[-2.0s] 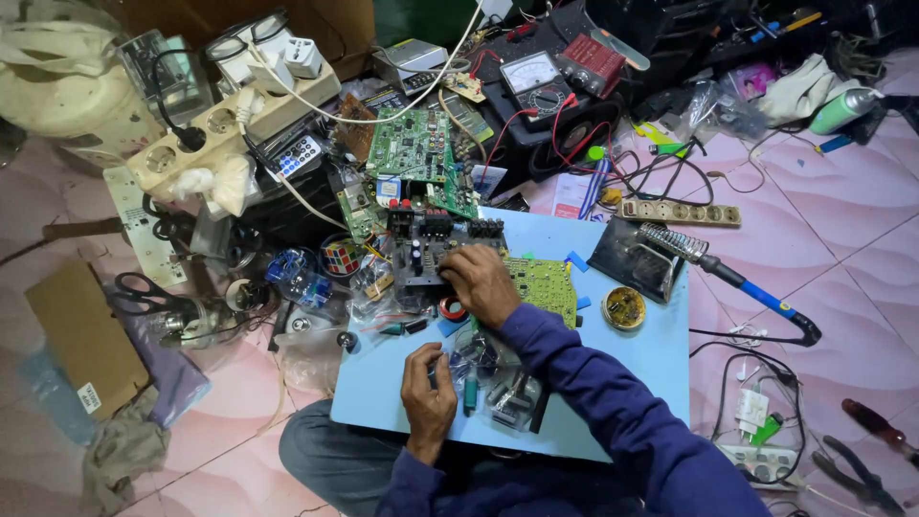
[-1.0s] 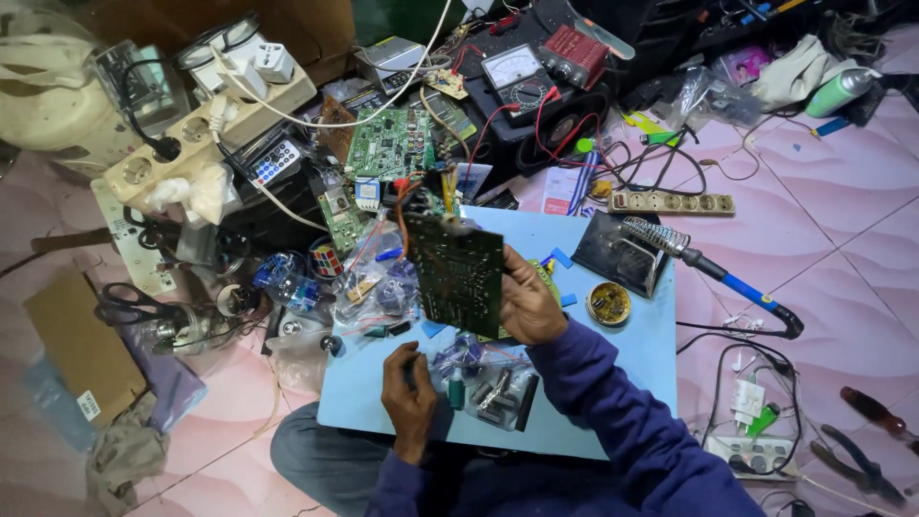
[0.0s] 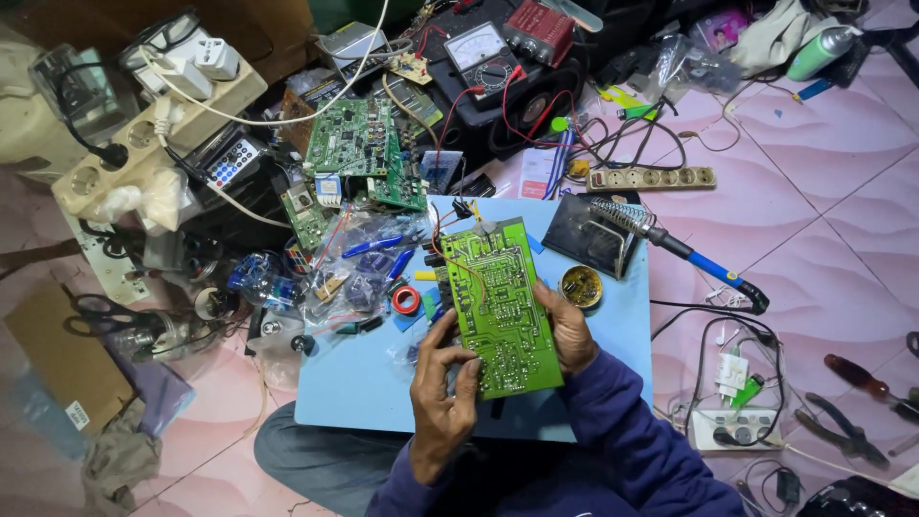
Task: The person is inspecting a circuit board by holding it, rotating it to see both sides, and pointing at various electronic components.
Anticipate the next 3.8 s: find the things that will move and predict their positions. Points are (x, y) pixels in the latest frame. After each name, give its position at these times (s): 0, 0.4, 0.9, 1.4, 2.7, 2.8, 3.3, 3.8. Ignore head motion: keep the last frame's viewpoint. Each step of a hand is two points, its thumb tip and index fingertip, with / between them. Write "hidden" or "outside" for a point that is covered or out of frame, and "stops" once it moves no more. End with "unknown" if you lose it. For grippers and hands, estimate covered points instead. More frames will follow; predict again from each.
dark circuit board with green underside and red terminals: (501, 309) (501, 311) (503, 326) (475, 324) (474, 316) (486, 323) (475, 315) (473, 331)
left hand: (474, 362)/(473, 354) (490, 379)/(488, 370) (486, 364)/(486, 361) (430, 331)/(437, 329) (490, 344)/(479, 294) (495, 347)/(484, 293) (377, 331)/(384, 329) (377, 295)/(379, 292)
right hand: (534, 286)/(505, 275) (540, 294)/(511, 278) (541, 291)/(503, 293) (485, 361)/(483, 302) (523, 306)/(570, 237) (525, 289)/(515, 252) (537, 297)/(544, 279) (533, 373)/(654, 282)

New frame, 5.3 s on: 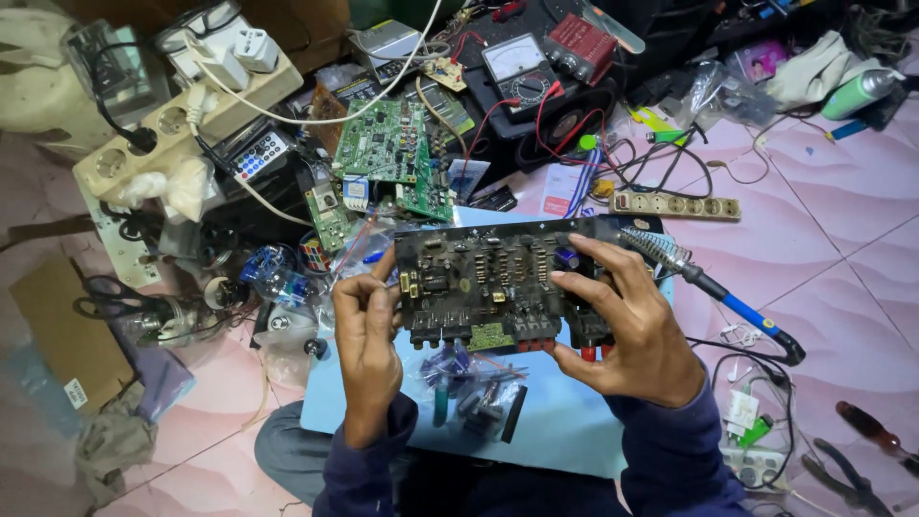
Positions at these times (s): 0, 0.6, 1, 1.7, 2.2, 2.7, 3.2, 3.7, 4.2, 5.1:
dark circuit board with green underside and red terminals: (501, 283) (489, 259) (496, 264) (503, 272) (496, 283) stops
left hand: (375, 295)/(383, 293) (398, 282)/(399, 283) (405, 290)/(408, 293) (434, 297)/(434, 290) (485, 285)/(475, 262) (475, 280)/(465, 270) (475, 288)/(459, 272) (474, 295)/(459, 278) (481, 292)/(465, 275) (440, 307)/(420, 287)
right hand: (549, 337)/(551, 276) (555, 310)/(550, 260) (565, 312)/(559, 258) (566, 319)/(556, 264) (542, 336)/(542, 286) (540, 341)/(539, 288) (541, 338)/(538, 289) (535, 346)/(535, 292) (541, 339)/(540, 287) (545, 340)/(551, 287)

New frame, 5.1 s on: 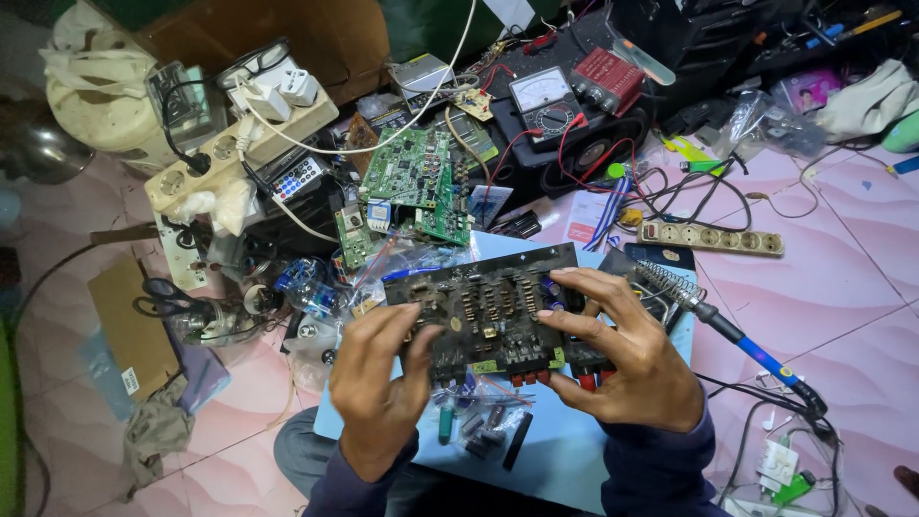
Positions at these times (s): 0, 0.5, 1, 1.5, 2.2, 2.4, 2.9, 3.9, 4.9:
left hand: (437, 329)/(417, 310) (386, 362)/(386, 349) (446, 345)/(421, 327) (452, 343)/(443, 330) (449, 345)/(433, 328) (447, 347)/(434, 331) (445, 349)/(450, 337) (451, 350)/(440, 348) (437, 338)/(428, 331)

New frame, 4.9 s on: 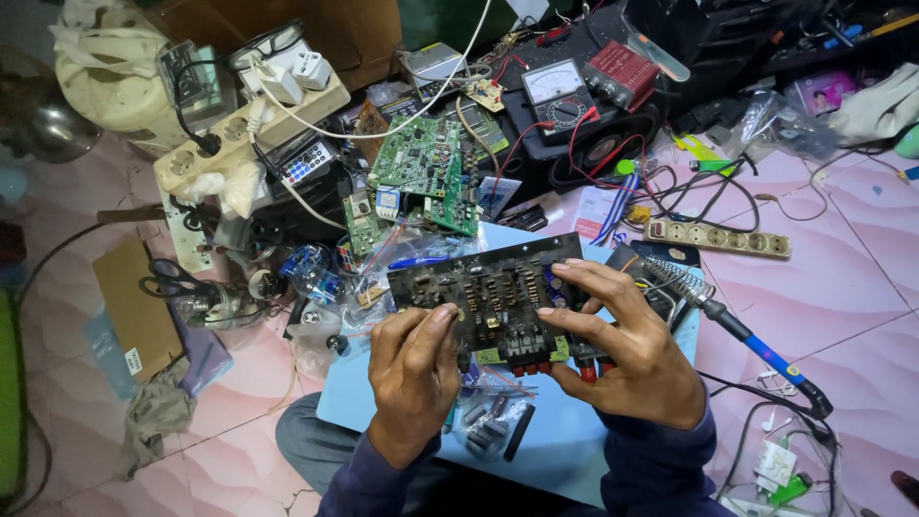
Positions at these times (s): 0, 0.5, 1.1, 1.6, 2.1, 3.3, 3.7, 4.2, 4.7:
left hand: (450, 322)/(442, 314) (451, 326)/(444, 320) (453, 336)/(446, 325) (454, 335)/(443, 327) (454, 341)/(444, 331) (455, 351)/(460, 336) (446, 364)/(472, 339) (456, 352)/(467, 339) (460, 350)/(435, 349)

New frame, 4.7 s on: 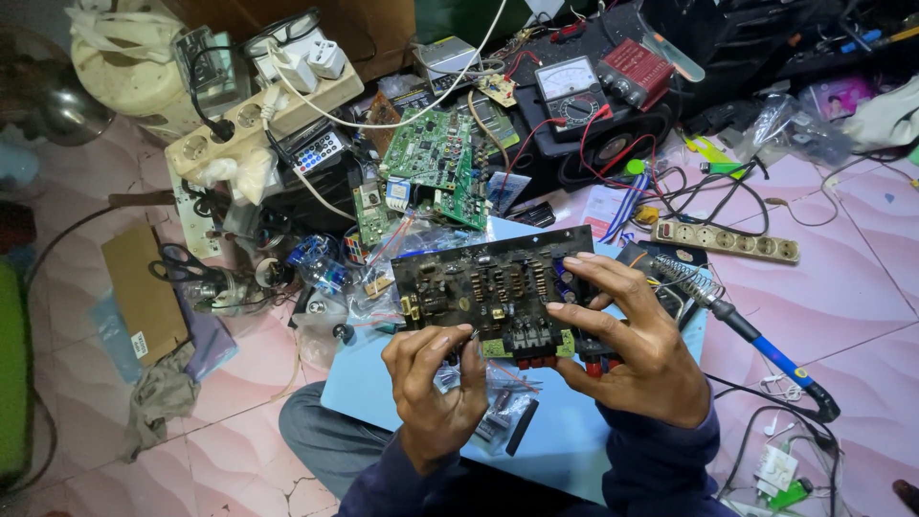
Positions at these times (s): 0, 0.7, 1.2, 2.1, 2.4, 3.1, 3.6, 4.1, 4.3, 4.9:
left hand: (472, 343)/(449, 340) (475, 339)/(449, 338) (473, 333)/(450, 336) (462, 316)/(444, 305) (462, 325)/(446, 319) (468, 333)/(446, 339) (472, 333)/(450, 333) (471, 331)/(448, 333) (471, 330)/(450, 333) (473, 335)/(450, 340)

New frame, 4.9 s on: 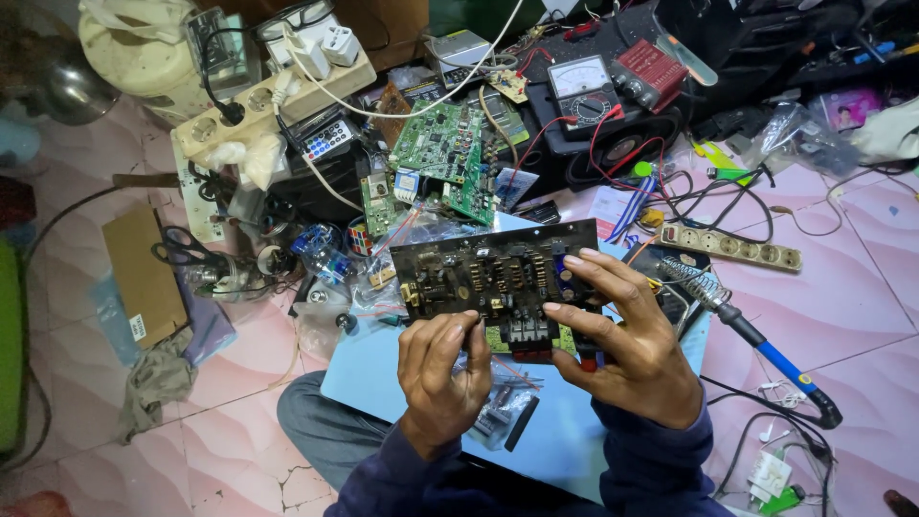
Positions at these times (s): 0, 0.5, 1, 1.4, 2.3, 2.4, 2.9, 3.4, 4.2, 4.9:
left hand: (479, 327)/(458, 331) (485, 338)/(464, 344) (483, 337)/(463, 343) (489, 357)/(488, 345) (487, 334)/(480, 324) (484, 331)/(479, 323) (477, 316)/(481, 306) (484, 317)/(467, 306) (486, 317)/(483, 305) (489, 372)/(494, 362)

